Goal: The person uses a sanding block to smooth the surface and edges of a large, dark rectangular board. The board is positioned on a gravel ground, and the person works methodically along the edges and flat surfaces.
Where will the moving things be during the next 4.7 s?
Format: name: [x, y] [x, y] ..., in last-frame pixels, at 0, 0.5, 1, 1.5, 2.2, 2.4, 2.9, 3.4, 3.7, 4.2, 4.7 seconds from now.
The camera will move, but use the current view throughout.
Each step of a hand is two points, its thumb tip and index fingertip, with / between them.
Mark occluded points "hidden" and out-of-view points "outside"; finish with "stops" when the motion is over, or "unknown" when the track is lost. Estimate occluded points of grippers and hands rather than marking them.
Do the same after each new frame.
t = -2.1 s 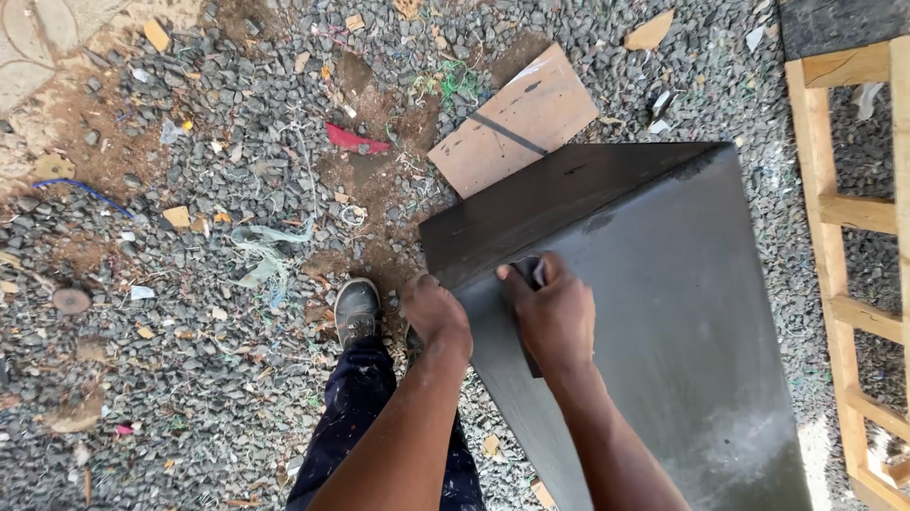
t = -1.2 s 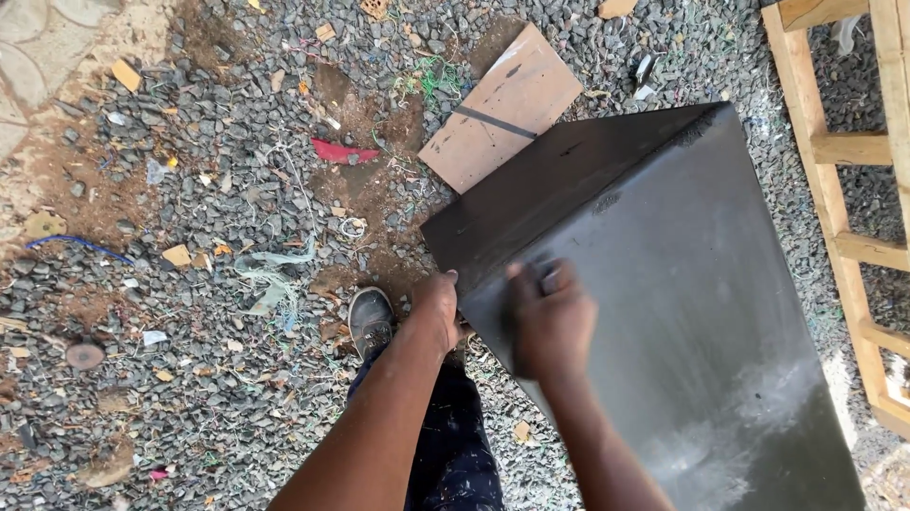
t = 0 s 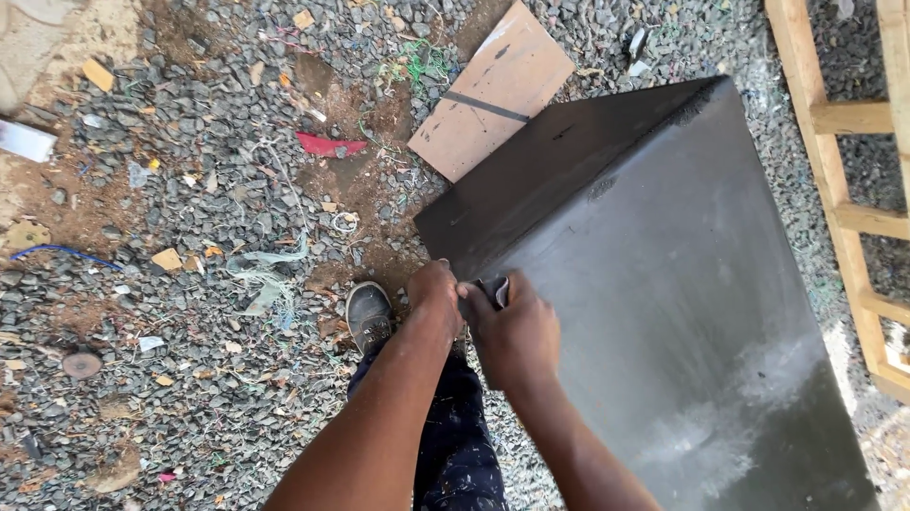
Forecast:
dark sandpaper sheet: [491, 298] [540, 276] [531, 286] [522, 291] [520, 292] [544, 279] [516, 283] [502, 294] [507, 288] [487, 302] [573, 259]
left hand: [442, 265]/[444, 277] [446, 264]/[442, 278] [448, 262]/[442, 278] [449, 261]/[440, 276] [449, 256]/[438, 274] [447, 254]/[435, 271] [444, 259]/[437, 274] [442, 258]/[434, 273] [448, 252]/[440, 266] [442, 261]/[439, 269] [451, 248]/[431, 254]
right hand: [460, 289]/[498, 307] [517, 240]/[556, 263] [516, 257]/[539, 274] [492, 278]/[522, 291] [505, 273]/[522, 289] [527, 250]/[549, 272] [492, 266]/[520, 284] [478, 284]/[511, 299] [480, 277]/[516, 289] [460, 298]/[492, 302] [552, 213]/[588, 230]

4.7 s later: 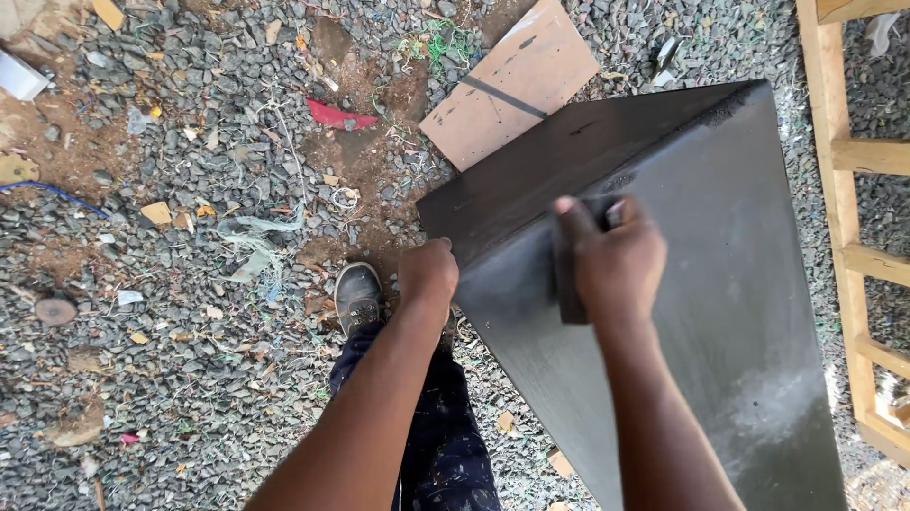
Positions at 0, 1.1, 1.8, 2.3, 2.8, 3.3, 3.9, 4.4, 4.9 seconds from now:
dark sandpaper sheet: [576, 255] [517, 295] [539, 271] [505, 286] [483, 304] [526, 313] [627, 213] [620, 188] [621, 184]
left hand: [448, 232]/[428, 237] [447, 253]/[441, 264] [447, 252]/[439, 266] [446, 250]/[434, 269] [453, 244]/[452, 249] [446, 248]/[427, 237] [534, 316]/[504, 257] [540, 229]/[478, 223] [495, 224]/[485, 235]
right hand: [560, 204]/[596, 227] [504, 263]/[525, 278] [518, 245]/[542, 262] [480, 269]/[508, 274] [461, 286]/[487, 300] [503, 275]/[538, 289] [584, 234]/[580, 190] [542, 212]/[558, 172] [561, 208]/[555, 172]

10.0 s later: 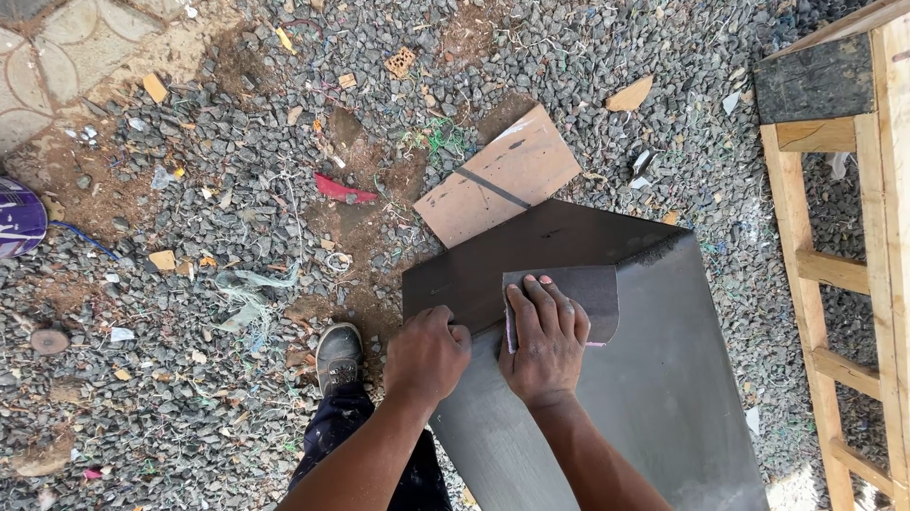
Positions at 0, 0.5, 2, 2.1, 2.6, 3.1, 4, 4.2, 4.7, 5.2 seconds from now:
dark sandpaper sheet: [563, 305] [563, 305] [564, 307] [564, 306] [564, 305] [563, 306] [481, 424] [454, 409] [467, 392] [473, 379]
left hand: [452, 332]/[448, 322] [450, 331]/[446, 321] [451, 330]/[448, 322] [450, 330]/[447, 324] [451, 327]/[449, 319] [477, 337]/[476, 320] [434, 349]/[447, 337] [431, 351]/[447, 338] [436, 325]/[426, 334] [423, 327]/[411, 341]
right hand: [513, 316]/[511, 288] [514, 317]/[510, 287] [515, 316]/[510, 285] [515, 317]/[510, 287] [513, 316]/[508, 286] [514, 315]/[509, 286] [497, 380]/[507, 386] [433, 391]/[467, 390] [453, 356]/[466, 371] [451, 355]/[470, 373]

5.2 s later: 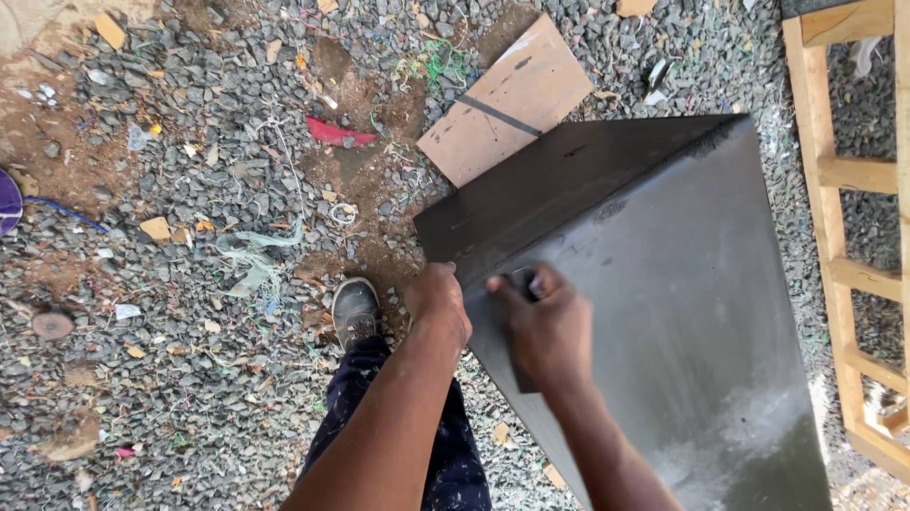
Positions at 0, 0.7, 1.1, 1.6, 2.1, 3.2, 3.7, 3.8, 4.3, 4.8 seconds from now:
dark sandpaper sheet: [519, 305] [509, 320] [521, 309] [497, 324] [528, 301] [503, 296] [510, 315] [516, 313] [509, 301] [513, 318]
left hand: [452, 264]/[438, 283] [454, 272]/[451, 279] [450, 271]/[432, 286] [443, 267]/[427, 281] [447, 273]/[435, 284] [434, 312]/[443, 303] [451, 262]/[445, 277] [442, 248]/[425, 264] [426, 251]/[450, 249] [424, 249]/[459, 256]
right hand: [493, 283]/[515, 300] [495, 294]/[515, 322] [495, 287]/[521, 311] [476, 299]/[511, 327] [515, 258]/[541, 291] [485, 276]/[509, 287] [490, 286]/[523, 300] [490, 292]/[525, 305] [495, 271]/[519, 289] [498, 295]/[529, 319]

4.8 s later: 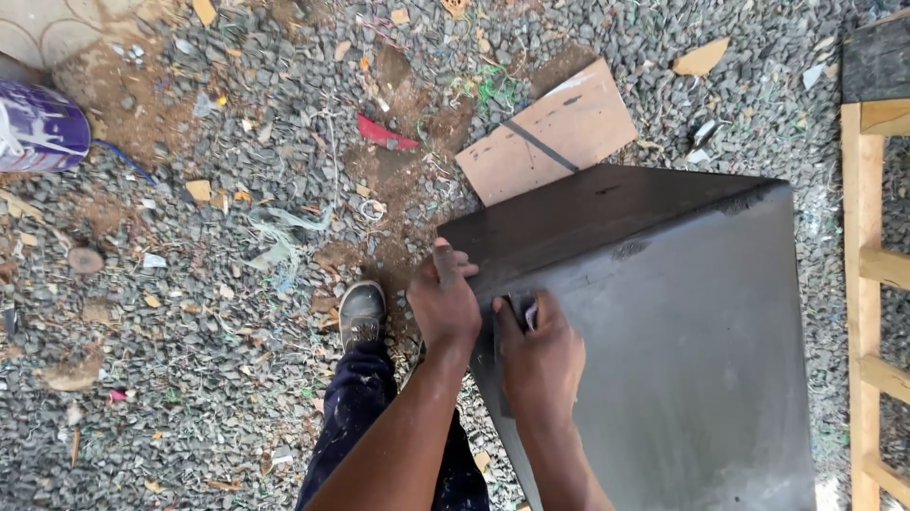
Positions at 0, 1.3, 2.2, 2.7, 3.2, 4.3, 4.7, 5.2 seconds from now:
dark sandpaper sheet: [510, 329] [501, 328] [510, 346] [568, 338] [593, 336] [511, 308] [476, 274] [476, 292]
left hand: [438, 244]/[470, 261] [443, 238]/[469, 258] [444, 241]/[468, 256] [507, 299]/[512, 266] [492, 353]/[484, 292] [498, 325]/[497, 263] [462, 305]/[469, 270] [464, 322]/[476, 285]
right hand: [500, 304]/[525, 333] [487, 297]/[519, 327] [490, 299]/[530, 329] [615, 307]/[611, 302] [582, 350]/[566, 304] [526, 308]/[533, 297] [565, 293]/[599, 271] [551, 292]/[598, 263]

